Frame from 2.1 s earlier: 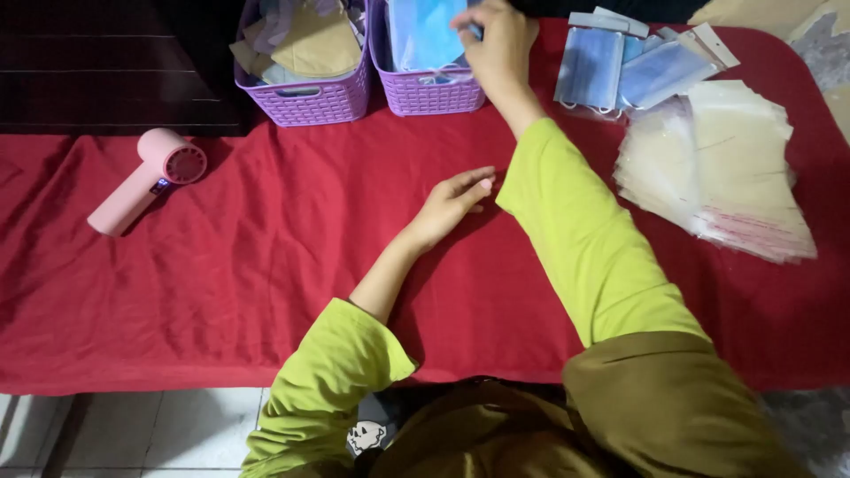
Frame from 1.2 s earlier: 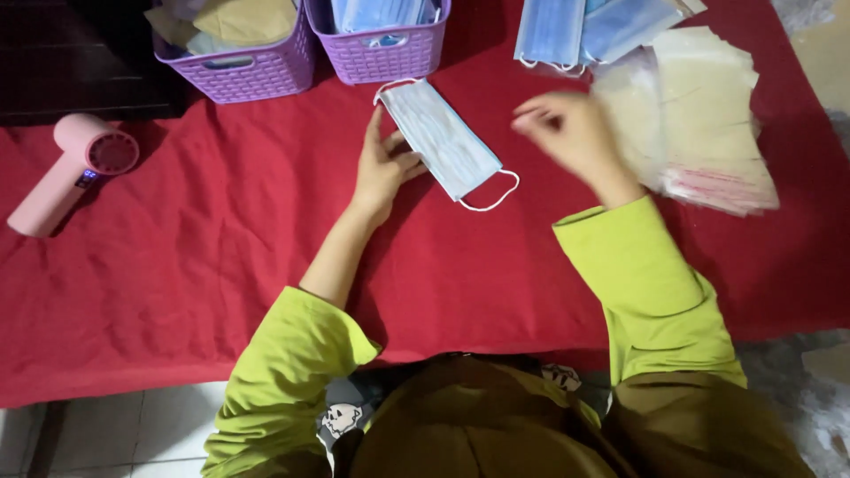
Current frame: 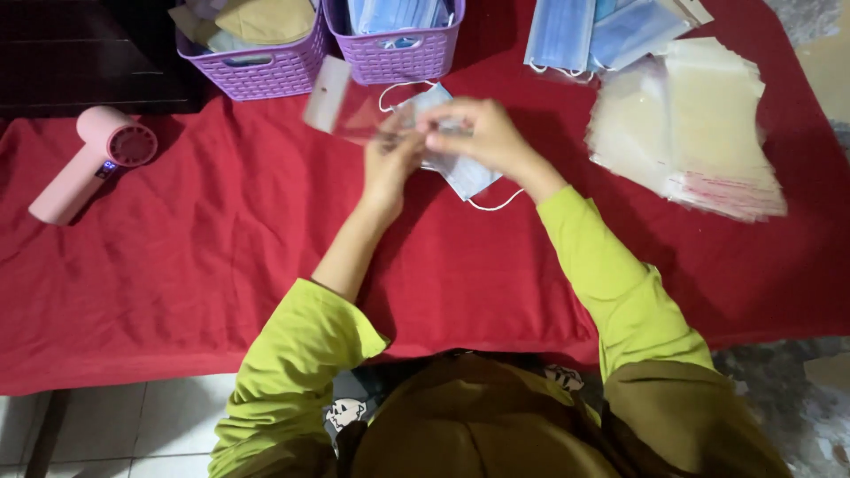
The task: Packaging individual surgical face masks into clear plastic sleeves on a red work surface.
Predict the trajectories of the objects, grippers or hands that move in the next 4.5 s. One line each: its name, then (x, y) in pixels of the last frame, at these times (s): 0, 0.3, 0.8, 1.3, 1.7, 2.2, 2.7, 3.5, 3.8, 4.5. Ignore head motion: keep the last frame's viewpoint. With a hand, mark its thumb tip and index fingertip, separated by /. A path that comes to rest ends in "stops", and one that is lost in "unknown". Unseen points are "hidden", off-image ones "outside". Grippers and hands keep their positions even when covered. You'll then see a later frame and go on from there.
light blue and white surgical mask: (452, 143) (445, 136) (458, 128) (464, 164) (501, 153) (490, 164) (491, 169) (479, 153) (477, 152) (458, 171)
clear plastic sleeve with header: (379, 113) (333, 109) (356, 109) (360, 110) (345, 89) (327, 94) (349, 94) (384, 87) (370, 82) (361, 82)
left hand: (428, 129)/(413, 106) (374, 110)/(360, 94) (347, 94)/(379, 88) (364, 103)/(392, 109) (392, 115)/(364, 83) (373, 104)/(350, 93) (402, 128)/(380, 89) (385, 107)/(372, 89) (377, 103)/(360, 79) (381, 105)/(359, 77)
right hand: (426, 140)/(421, 123) (454, 136)/(469, 122) (469, 144)/(464, 113) (466, 108)/(454, 114) (492, 95)/(486, 93) (469, 116)/(480, 107) (470, 118)/(473, 112) (478, 104)/(486, 94) (477, 100)/(490, 89) (455, 115)/(478, 120)

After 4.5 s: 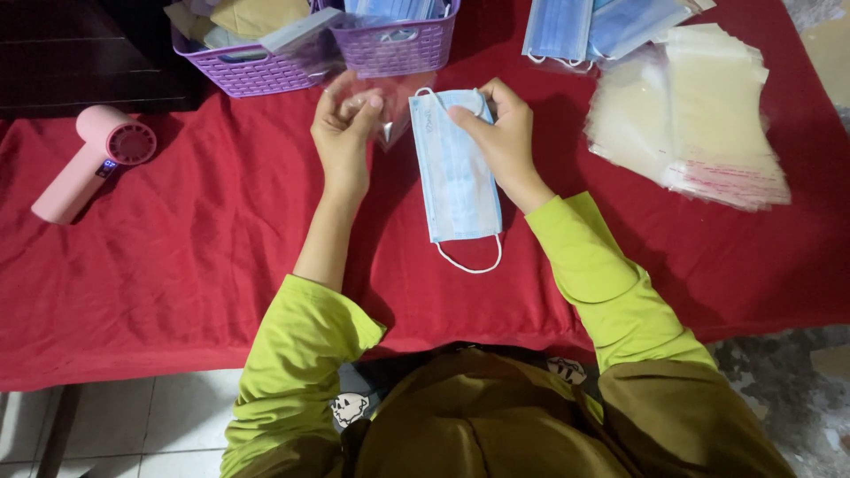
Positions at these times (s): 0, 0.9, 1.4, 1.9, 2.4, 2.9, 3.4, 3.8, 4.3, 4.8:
light blue and white surgical mask: (456, 166) (448, 186) (454, 192) (414, 120) (403, 106) (400, 110) (389, 96) (345, 85) (352, 86) (365, 92)
clear plastic sleeve with header: (356, 77) (398, 88) (409, 106) (338, 82) (285, 79) (311, 84) (366, 88) (330, 81) (339, 82) (352, 87)
left hand: (377, 100)/(354, 72) (425, 137)/(416, 83) (425, 145)/(417, 90) (357, 97)/(312, 58) (361, 92)/(249, 56) (345, 84)/(272, 42) (409, 112)/(383, 83) (369, 95)/(337, 76) (376, 93)/(341, 74) (383, 96)/(357, 77)
right hand: (452, 109)/(475, 114) (428, 137)/(445, 111) (426, 144)/(456, 83) (447, 146)/(446, 132) (449, 121)/(446, 112) (447, 124)/(445, 119) (438, 121)/(444, 109) (461, 104)/(441, 100) (444, 112)/(435, 108) (433, 126)/(433, 123)

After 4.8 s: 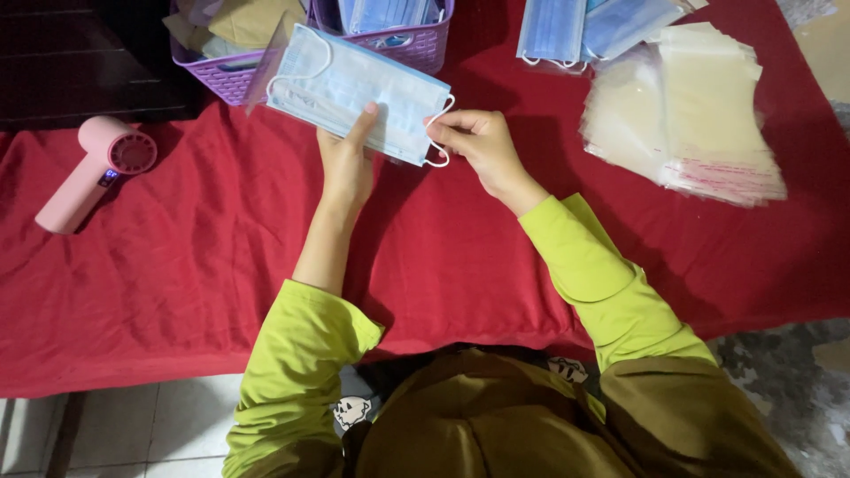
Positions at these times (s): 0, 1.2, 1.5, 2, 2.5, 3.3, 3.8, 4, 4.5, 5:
light blue and white surgical mask: (359, 96) (383, 98) (357, 89) (390, 100) (626, 11) (625, 26) (615, 30) stops
clear plastic sleeve with header: (345, 92) (368, 91) (341, 83) (375, 91) (636, 8) (634, 20) (626, 23) stops
left hand: (379, 100)/(352, 82) (438, 135)/(425, 108) (403, 120)/(411, 107) (433, 137)/(438, 116) (434, 142)/(446, 122) (603, 238)/(607, 245) (534, 250)/(544, 240) (488, 187)/(497, 182) (481, 177)/(492, 170) (470, 171)/(485, 160)
right hand: (429, 128)/(429, 125) (436, 122)/(474, 93) (438, 116)/(466, 91) (435, 117)/(451, 120) (634, 17)/(650, 14) (537, 13)/(534, 2) (378, 7)/(377, 3) (389, 41)/(395, 10) (390, 18)/(393, 9) (418, 22)/outside

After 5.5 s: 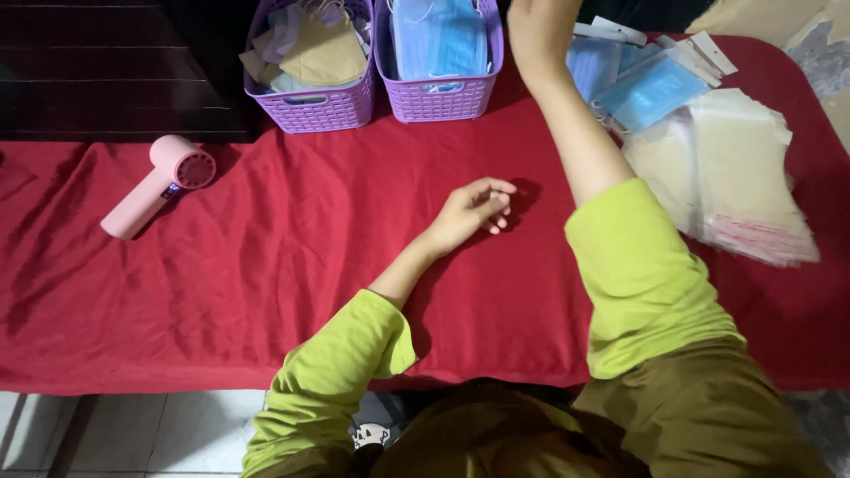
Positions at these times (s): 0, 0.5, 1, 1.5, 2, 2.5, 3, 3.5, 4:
periwinkle blue surgical mask: (453, 87) (450, 150) (484, 159) (461, 155) (465, 154) (484, 182) (484, 182) (484, 182) (494, 180)
clear plastic sleeve with header: hidden hidden hidden hidden (741, 168) (568, 134) (474, 160) (466, 153) (479, 167)
left hand: (505, 199)/(515, 189) (461, 161)/(467, 161) (478, 164)/(482, 166) (461, 161)/(468, 158) (466, 158)/(475, 157) (483, 169)/(482, 165) (482, 178)/(482, 172) (458, 159)/(459, 164) (480, 184)/(469, 178)
right hand: outside/(510, 1) (477, 222)/(470, 219) (316, 447)/(310, 450) (626, 93)/(618, 83) (743, 169)/(744, 175) (568, 132)/(567, 128) (500, 157)/(502, 143) (492, 172)/(528, 138) (514, 162)/(529, 112)

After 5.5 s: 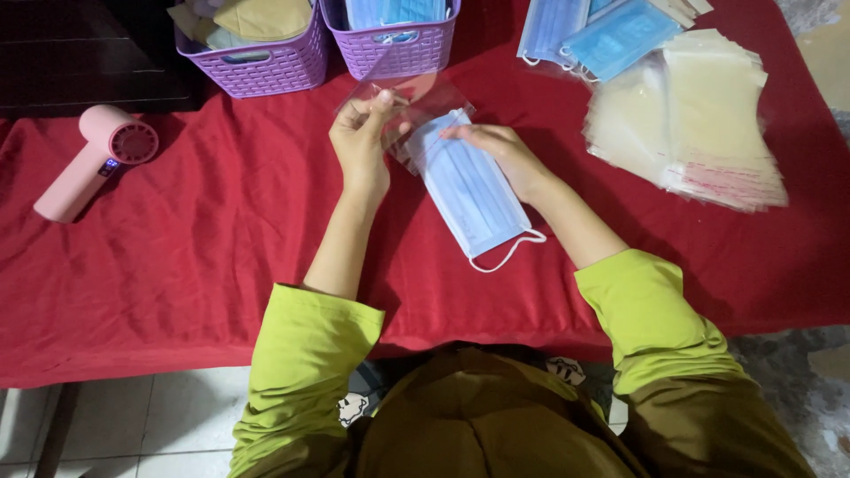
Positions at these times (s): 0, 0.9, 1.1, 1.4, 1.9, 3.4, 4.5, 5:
periwinkle blue surgical mask: (467, 183) (470, 173) (481, 147) (487, 128) (469, 156) (455, 187) (428, 124) (432, 119)
clear plastic sleeve with header: (405, 109) (394, 111) (378, 112) (379, 98) (384, 95) (407, 113) (361, 93) (378, 98)
left hand: (387, 91)/(384, 112) (411, 109)/(393, 91) (391, 102)/(371, 88) (385, 91)/(368, 84) (393, 96)/(384, 91) (432, 130)/(434, 76) (379, 97)/(340, 47) (400, 98)/(370, 61)
right hand: (461, 131)/(443, 135) (454, 143)/(458, 115) (482, 117)/(519, 65) (493, 101)/(500, 68) (469, 128)/(473, 100) (454, 137)/(442, 144) (470, 138)/(465, 129) (474, 128)/(474, 111)

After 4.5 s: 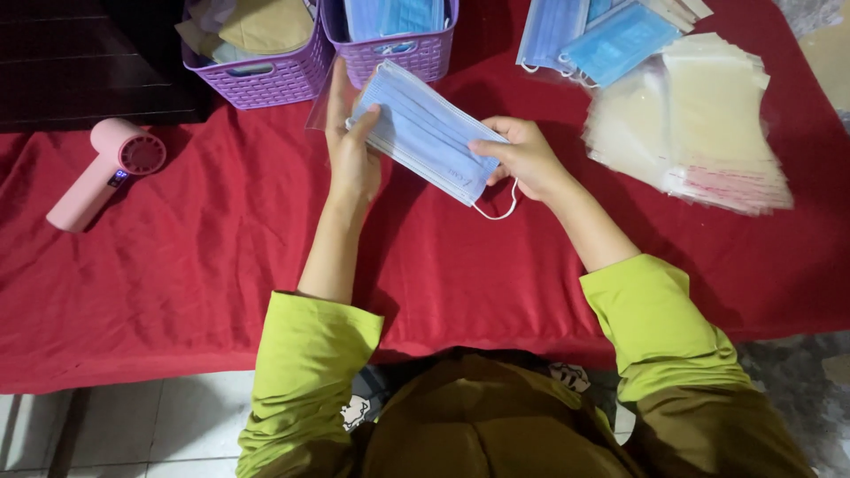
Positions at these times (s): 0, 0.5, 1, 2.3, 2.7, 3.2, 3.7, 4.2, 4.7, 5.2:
periwinkle blue surgical mask: (428, 133) (431, 128) (418, 122) (407, 114) (412, 112) (414, 112) (409, 113) (413, 107) (415, 95) (411, 87)
clear plastic sleeve with header: (361, 104) (378, 108) (387, 108) (391, 109) (397, 106) (402, 107) (397, 108) (391, 97) (398, 82) (395, 78)
left hand: (379, 107)/(341, 60) (400, 108)/(370, 72) (413, 117)/(395, 100) (403, 106)/(381, 88) (409, 106)/(388, 87) (441, 123)/(414, 97) (449, 124)/(420, 108) (470, 149)/(454, 129) (439, 126)/(442, 117) (446, 132)/(451, 120)
right hand: (470, 145)/(464, 137) (473, 136)/(473, 119) (469, 126)/(474, 115) (453, 137)/(449, 131) (463, 123)/(460, 119) (457, 124)/(466, 113) (455, 134)/(459, 126) (466, 123)/(477, 108) (455, 128)/(449, 130) (465, 123)/(460, 123)

